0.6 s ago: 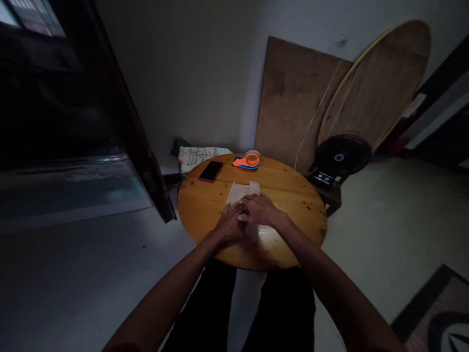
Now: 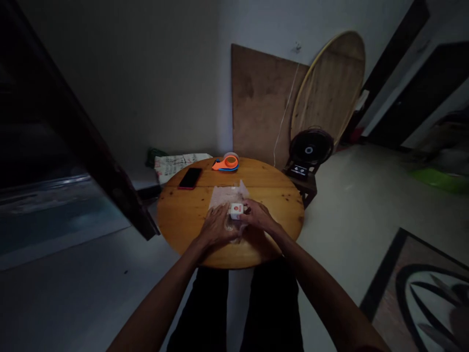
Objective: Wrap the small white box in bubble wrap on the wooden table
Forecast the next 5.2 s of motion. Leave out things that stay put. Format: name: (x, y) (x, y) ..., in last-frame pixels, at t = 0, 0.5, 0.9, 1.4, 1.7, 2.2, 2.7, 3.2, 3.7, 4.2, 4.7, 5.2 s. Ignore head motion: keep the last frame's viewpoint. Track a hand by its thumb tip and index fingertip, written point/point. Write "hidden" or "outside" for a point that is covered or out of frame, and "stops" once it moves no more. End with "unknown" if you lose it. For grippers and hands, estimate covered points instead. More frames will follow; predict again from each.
small white box: (237, 210) (270, 208) (272, 208) (272, 208) (272, 208) (272, 208) (272, 208) (272, 208) (272, 208) (270, 207) (222, 213) (242, 206)
bubble wrap sheet: (229, 204) (237, 211) (233, 205) (234, 210) stops
left hand: (239, 232)/(232, 204) (242, 237)/(237, 214) (235, 233)/(235, 211) (239, 228)/(236, 210) (234, 216)/(231, 202) (230, 222)/(226, 201) (229, 230)/(231, 209) (244, 233)/(244, 214) (243, 235)/(246, 213) (243, 235)/(245, 217) (241, 232)/(244, 218) (239, 229)/(242, 214)
right hand: (241, 216)/(242, 207) (274, 211)/(279, 202) (219, 221)/(215, 213) (242, 207)/(244, 200) (242, 206)/(244, 200) (246, 206)/(245, 200) (246, 205)/(246, 201) (246, 204)/(246, 202) (246, 204)/(245, 197) (272, 213)/(269, 198) (222, 215)/(219, 206) (242, 207)/(239, 201)

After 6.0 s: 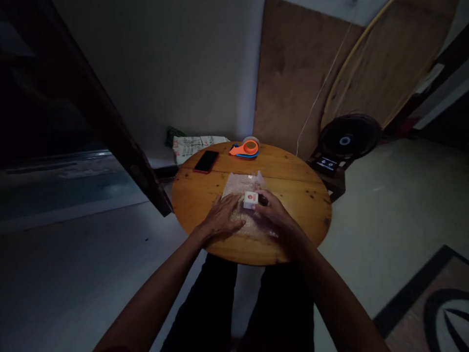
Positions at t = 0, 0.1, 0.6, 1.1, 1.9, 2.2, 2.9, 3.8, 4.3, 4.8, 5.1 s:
bubble wrap sheet: (245, 207) (244, 208) (246, 207) (246, 209) (250, 199) (250, 193) (248, 192) stops
left hand: (243, 222)/(243, 195) (243, 223)/(243, 195) (243, 223)/(243, 195) (238, 217)/(239, 196) (237, 219)/(239, 223) (246, 203)/(242, 196) (250, 197)/(245, 195) (250, 198)/(249, 192) (251, 193)/(252, 185) (250, 180)/(254, 186) (246, 188)/(250, 182)

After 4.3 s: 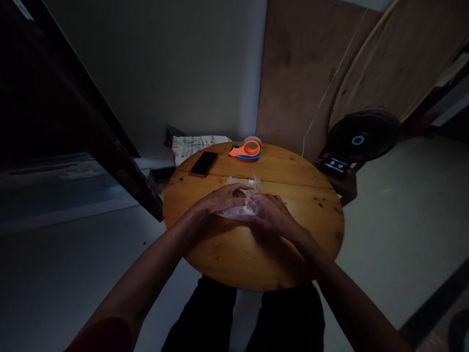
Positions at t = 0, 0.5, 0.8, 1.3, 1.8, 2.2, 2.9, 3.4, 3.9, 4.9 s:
left hand: (249, 203)/(252, 192) (248, 188)/(253, 194) (243, 198)/(248, 190) (250, 219)/(256, 213) (249, 221)/(255, 213) (231, 205)/(223, 188) (229, 208)/(217, 209) (233, 207)/(224, 211) unknown
right hand: (253, 216)/(250, 204) (253, 217)/(247, 199) (251, 219)/(249, 197) (255, 221)/(252, 196) (257, 216)/(251, 212) (257, 218)/(248, 212) (257, 215)/(248, 213) (255, 215)/(245, 212) (251, 215)/(241, 211) (259, 222)/(246, 216)

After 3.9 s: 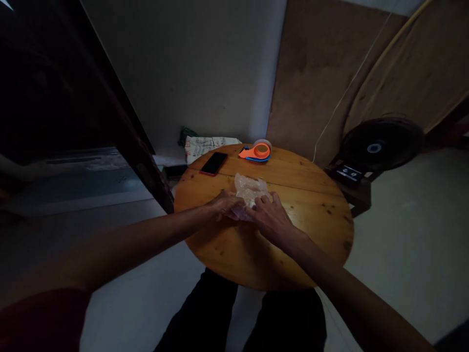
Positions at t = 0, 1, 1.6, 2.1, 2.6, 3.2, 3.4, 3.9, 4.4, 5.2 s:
bubble wrap sheet: (250, 196) (256, 198) (258, 196) (259, 198) (262, 200) (262, 204) (262, 202) (258, 201) (257, 201) (254, 199)
right hand: (257, 215)/(247, 211) (264, 222)/(252, 215) (272, 222)/(259, 215) (270, 200)/(270, 206) (275, 206)/(269, 202) (276, 212)/(285, 201) (275, 215)/(282, 201) (265, 204)/(271, 196) (265, 210)/(261, 200) (260, 212)/(256, 199)

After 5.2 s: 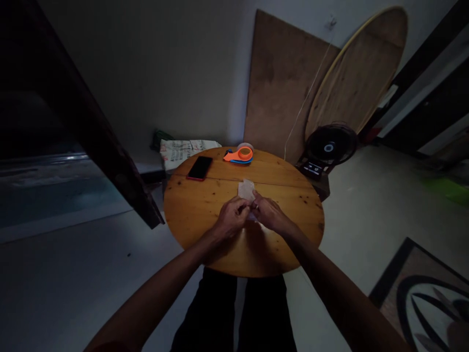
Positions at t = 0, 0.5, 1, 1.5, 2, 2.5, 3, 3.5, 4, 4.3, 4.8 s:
left hand: (246, 208)/(251, 209) (252, 210)/(251, 212) (250, 211)/(250, 214) (251, 212)/(252, 215) (250, 212)/(252, 215) (250, 212)/(251, 216) (253, 211)/(254, 214) (252, 211)/(256, 209) (250, 211)/(256, 204) (247, 212)/(246, 198) (249, 210)/(247, 201)
right hand: (254, 210)/(248, 199) (262, 210)/(251, 190) (259, 205)/(252, 205) (262, 194)/(257, 194) (250, 196)/(254, 197) (246, 189)/(247, 191) (246, 191)/(245, 190) (246, 185)/(244, 186) (253, 187)/(253, 188) (255, 195)/(256, 195) (256, 205)/(254, 205)

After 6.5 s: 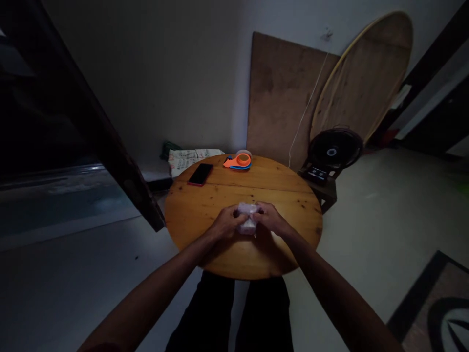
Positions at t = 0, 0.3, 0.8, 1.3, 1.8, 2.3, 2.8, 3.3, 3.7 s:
left hand: (247, 216)/(248, 213) (246, 209)/(247, 208) (248, 211)/(246, 203) (247, 211)/(245, 208) (247, 211)/(247, 205) (247, 211)/(247, 204) (247, 210)/(248, 206) (245, 208)/(248, 205) (247, 209)/(247, 200)
right hand: (253, 216)/(252, 214) (250, 219)/(247, 209) (249, 214)/(247, 209) (248, 215)/(247, 212) (248, 216)/(249, 205) (253, 212)/(253, 202) (250, 208)/(246, 209) (250, 220)/(243, 213) (256, 219)/(250, 215)

